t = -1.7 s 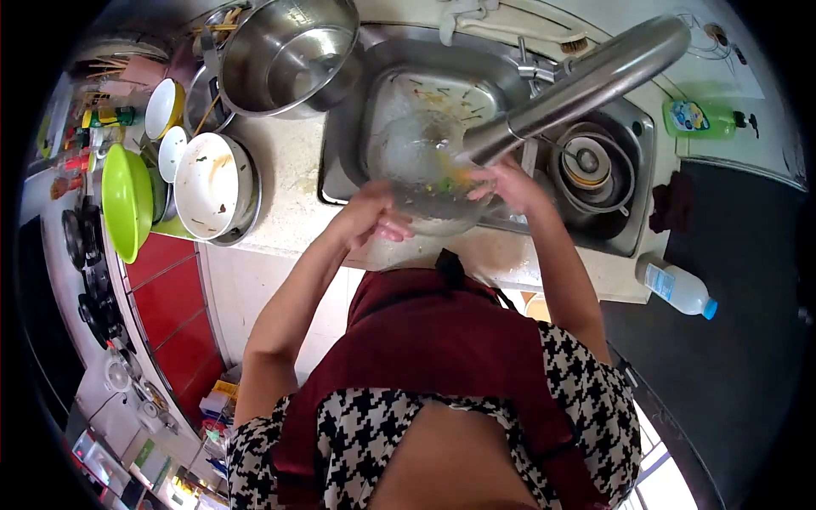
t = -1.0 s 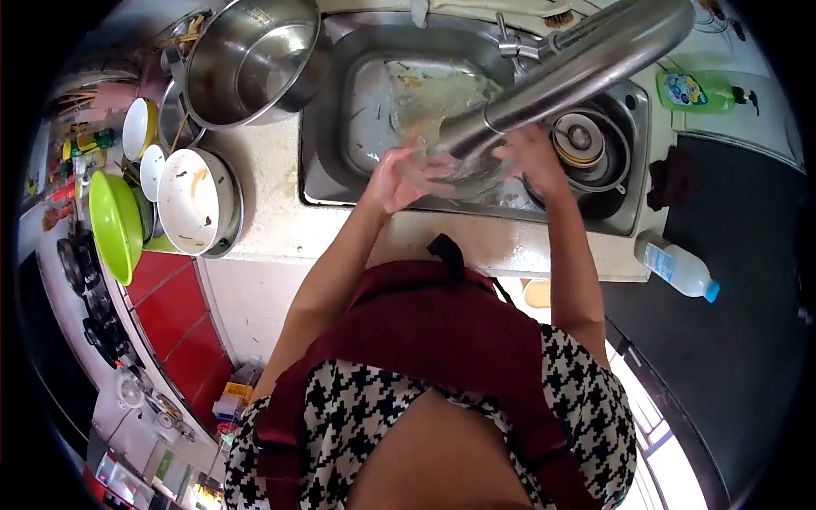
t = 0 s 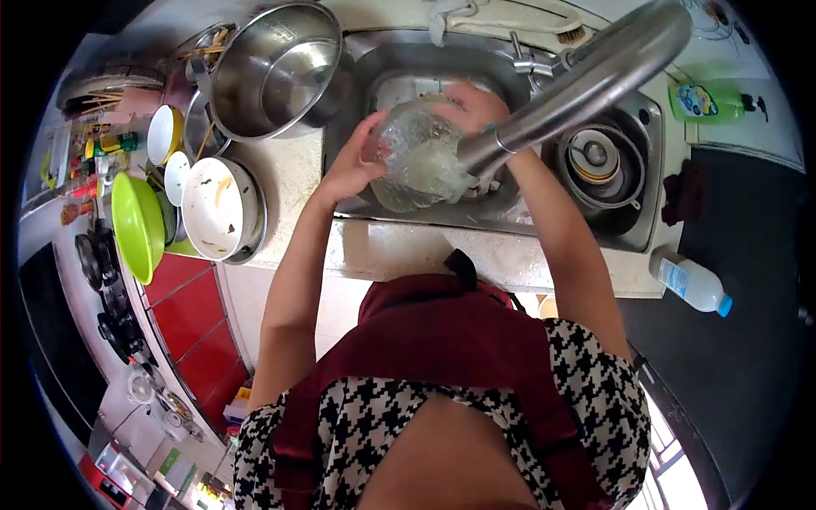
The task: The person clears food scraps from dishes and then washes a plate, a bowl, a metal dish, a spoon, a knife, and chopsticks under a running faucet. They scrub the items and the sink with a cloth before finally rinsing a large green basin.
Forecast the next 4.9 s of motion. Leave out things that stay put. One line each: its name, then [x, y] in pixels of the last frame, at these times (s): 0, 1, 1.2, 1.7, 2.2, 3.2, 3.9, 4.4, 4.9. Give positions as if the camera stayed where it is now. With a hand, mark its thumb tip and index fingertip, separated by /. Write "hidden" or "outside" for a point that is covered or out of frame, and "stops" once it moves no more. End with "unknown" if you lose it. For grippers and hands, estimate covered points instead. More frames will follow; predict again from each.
clear glass bowl: [421, 153] [610, 146] [635, 149] [601, 158] stops
large steel pot: [278, 71] [278, 71] [278, 71] [279, 69] [317, 158] [572, 276] [618, 285] [623, 278] [623, 278]
large white bowl: [217, 208] [217, 208] [217, 208] [217, 208] [217, 208] [217, 208] [217, 208] [231, 211] [319, 160]
shallow steel dish: [242, 217] [242, 217] [242, 217] [242, 217] [242, 217] [242, 217] [242, 217] [257, 225] [308, 185]
left hand: [383, 168]/[384, 114] [483, 143]/[485, 132] [470, 161]/[466, 150] [275, 101]/[313, 102] [319, 234]/[330, 223] [530, 322]/[530, 325] [233, 262]/[251, 258] [248, 258]/[237, 254] [280, 209]/[269, 194]
right hand: [440, 115]/[447, 101] [615, 197]/[650, 175] [635, 185]/[661, 179] [626, 170]/[624, 170] [627, 165]/[637, 167] [619, 326]/[631, 301] [623, 288]/[628, 268] [250, 204]/[279, 177] [371, 172]/[380, 157]

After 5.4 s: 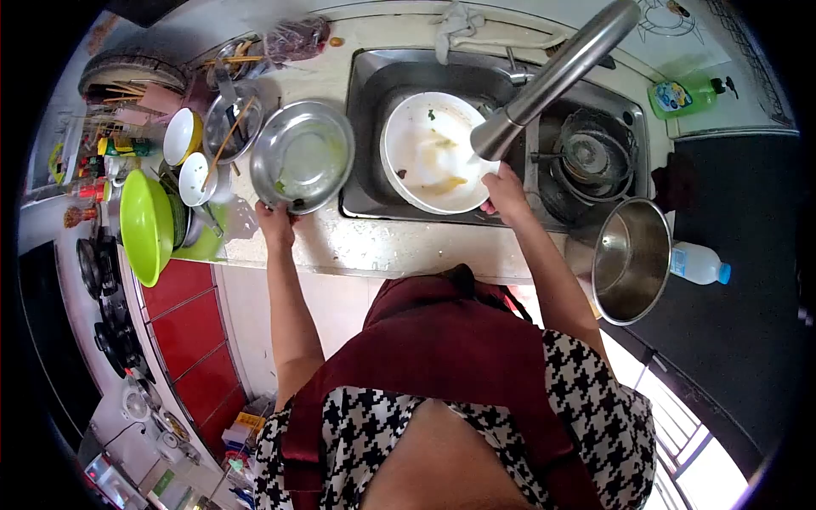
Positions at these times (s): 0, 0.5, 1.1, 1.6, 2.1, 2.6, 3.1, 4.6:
large white bowl: [437, 152] [438, 138] [442, 131] [441, 121] [417, 96] [433, 118] [423, 131] [456, 160]
left hand: [284, 197]/[275, 194] [426, 179]/[414, 165] [400, 150]/[386, 128] [403, 146]/[388, 119] [383, 134]/[370, 115] [403, 150]/[391, 133] [396, 160]/[388, 149] [431, 190]/[436, 189]
right hand: [486, 175]/[484, 175] [464, 176]/[462, 172] [450, 159]/[462, 165] [458, 142]/[455, 141] [457, 175]/[454, 160] [455, 162]/[457, 149] [456, 145]/[452, 126] [426, 162]/[426, 157]

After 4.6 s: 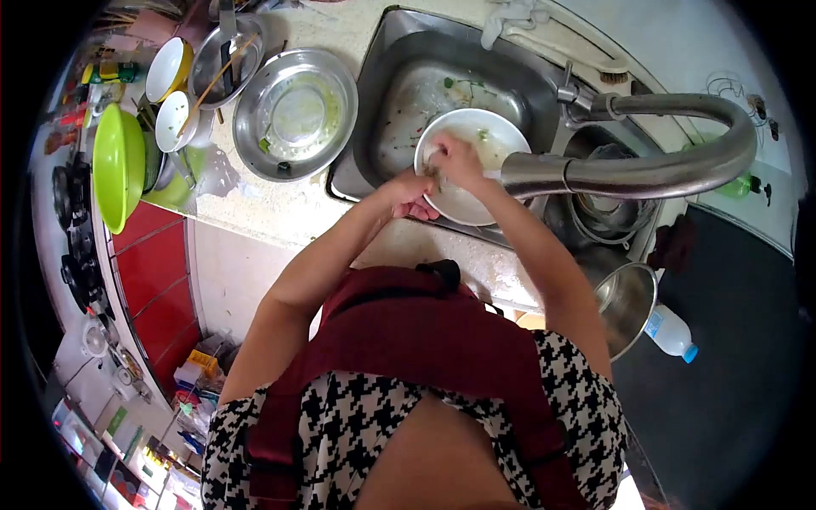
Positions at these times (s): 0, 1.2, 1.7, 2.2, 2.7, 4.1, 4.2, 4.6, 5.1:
large white bowl: [472, 166] [449, 137] [450, 106] [454, 146] [489, 181] [623, 181] [623, 183] [628, 180] [625, 168]
shallow steel dish: [294, 115] [294, 115] [294, 115] [294, 115] [294, 115] [294, 115] [294, 115] [294, 115] [324, 114]
left hand: [435, 190]/[439, 186] [404, 156]/[394, 127] [394, 132]/[385, 93] [433, 139]/[442, 137] [469, 169]/[472, 163] [457, 167]/[478, 146] [448, 170]/[464, 153] [449, 173]/[443, 153] [343, 161]/[356, 151]
right hand: [436, 155]/[438, 148] [476, 134]/[475, 129] [480, 139]/[505, 128] [504, 168]/[529, 138] [519, 220]/[559, 207] [648, 189]/[637, 190] [643, 200]/[641, 204] [638, 194]/[654, 212] [596, 171]/[624, 177]

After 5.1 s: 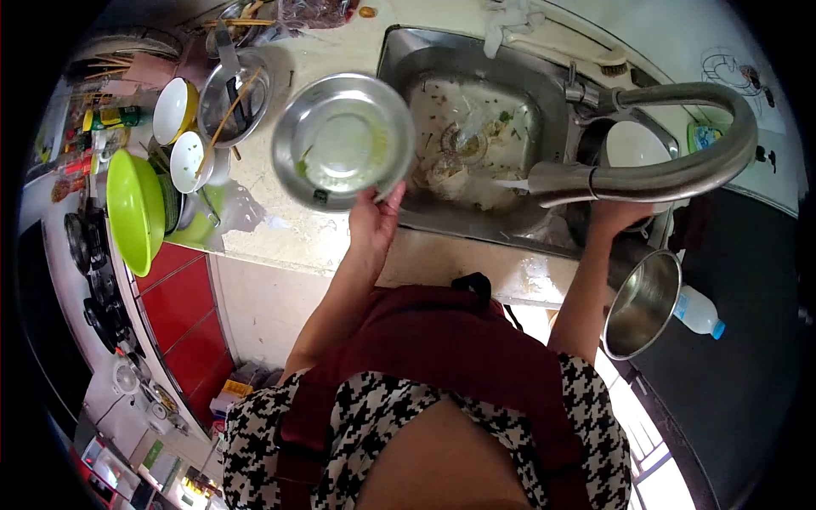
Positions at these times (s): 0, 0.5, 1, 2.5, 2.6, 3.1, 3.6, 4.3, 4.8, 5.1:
large white bowl: [635, 156] [640, 171] stops
shallow steel dish: [343, 142] [500, 170] [474, 155] [599, 185] [658, 207] [711, 191] [680, 173] hidden hidden hidden
small steel bowl: [235, 99] [235, 99] [235, 99] [235, 99] [235, 99] [235, 99] [244, 98] [354, 159] [466, 174] [480, 173]
black-handled knife: [229, 74] [229, 74] [229, 74] [229, 74] [229, 74] [229, 74] [229, 74] [400, 125] [498, 190] [529, 149]
wooden chopstick: [226, 120] [226, 120] [226, 120] [226, 120] [226, 120] [226, 120] [226, 120] [332, 187] [471, 254] [477, 196]
left hand: [368, 186]/[380, 175] [452, 186]/[455, 179] [420, 152]/[420, 137] [491, 161]/[498, 167] [505, 164]/[509, 168] [354, 123]/[358, 119] [261, 119]/[264, 109] [348, 210]/[337, 184] [437, 203]/[430, 178] [458, 197]/[457, 182]
right hand: [612, 168]/[637, 169] [538, 189]/[537, 179] [508, 193]/[504, 183] [608, 217]/[634, 195] [659, 233]/[687, 212] [726, 214]/[736, 194] [679, 192]/[690, 174] [373, 195]/[367, 168] [494, 182]/[502, 176] [508, 191]/[510, 178]

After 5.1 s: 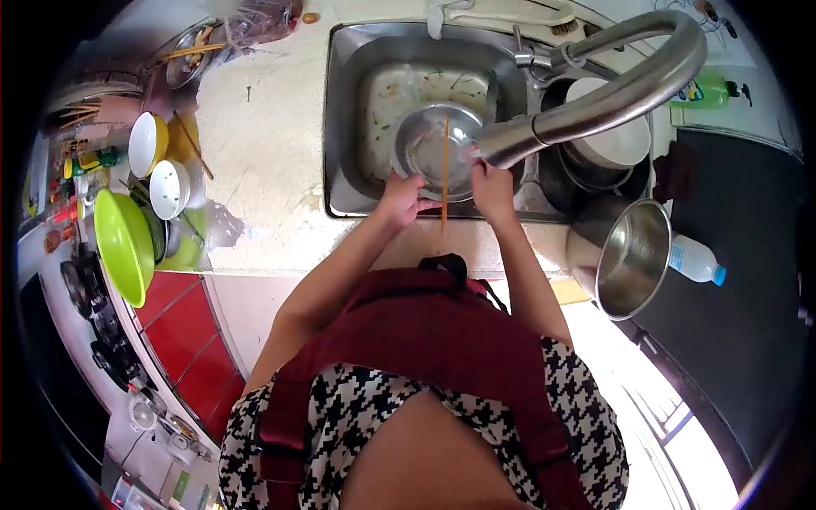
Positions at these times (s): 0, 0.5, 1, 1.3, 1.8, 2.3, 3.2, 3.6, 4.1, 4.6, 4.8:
small steel bowl: [441, 152] [462, 135] [465, 133] [509, 141] [596, 132] [601, 103] stops
black-handled knife: [490, 121] [504, 131] [605, 178] [665, 180] [710, 202] [574, 189] [471, 167] [468, 139] [440, 130] [464, 147] [455, 149]
wooden chopstick: [445, 176] [486, 162] [577, 182] [633, 169] [692, 181] [552, 186] [454, 126] [359, 82] [283, 91] stops
left hand: [423, 179]/[421, 165] [441, 165]/[446, 165] [449, 171]/[465, 175] [490, 166]/[502, 173] [577, 143]/[583, 157] [528, 168]/[548, 185] [469, 122]/[473, 123] [356, 111]/[338, 88] [442, 148]/[446, 146] [467, 159]/[468, 168] [465, 173]/[460, 168]
right hand: [471, 164]/[470, 150] [498, 206]/[493, 174] [575, 238]/[576, 213] [609, 244]/[615, 224] [654, 244]/[665, 228] [576, 258]/[576, 234] [489, 213]/[485, 204] [474, 179]/[475, 166] [452, 172]/[461, 158] outside outside

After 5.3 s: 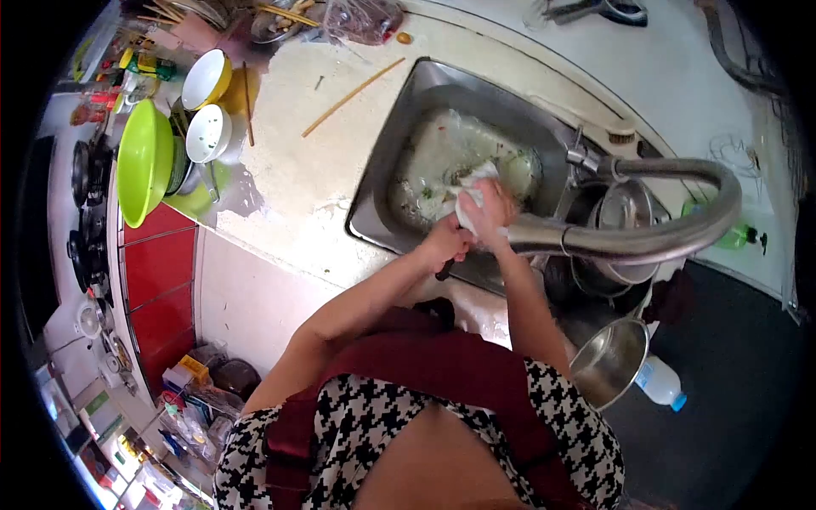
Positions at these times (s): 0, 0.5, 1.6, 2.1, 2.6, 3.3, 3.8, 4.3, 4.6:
black-handled knife: [456, 249] [475, 217] [487, 214] [466, 224] [508, 210] [90, 62] hidden hidden hidden
white dishcloth: [474, 194] [509, 175] [486, 200] [547, 129] [563, 145] [467, 217] [400, 215] [386, 196] [317, 162]
left hand: [474, 237]/[474, 230] [472, 233]/[471, 239] [490, 221]/[484, 230] [478, 234]/[480, 237] [518, 226]/[522, 221] unknown
right hand: [464, 199]/[475, 186] [525, 170]/[521, 170] [495, 191]/[502, 180] [542, 145]/[544, 131] [577, 145]/[569, 136] [465, 226]/[465, 200] [392, 227]/[391, 199] [366, 204]/[367, 174] [277, 151]/[280, 133]

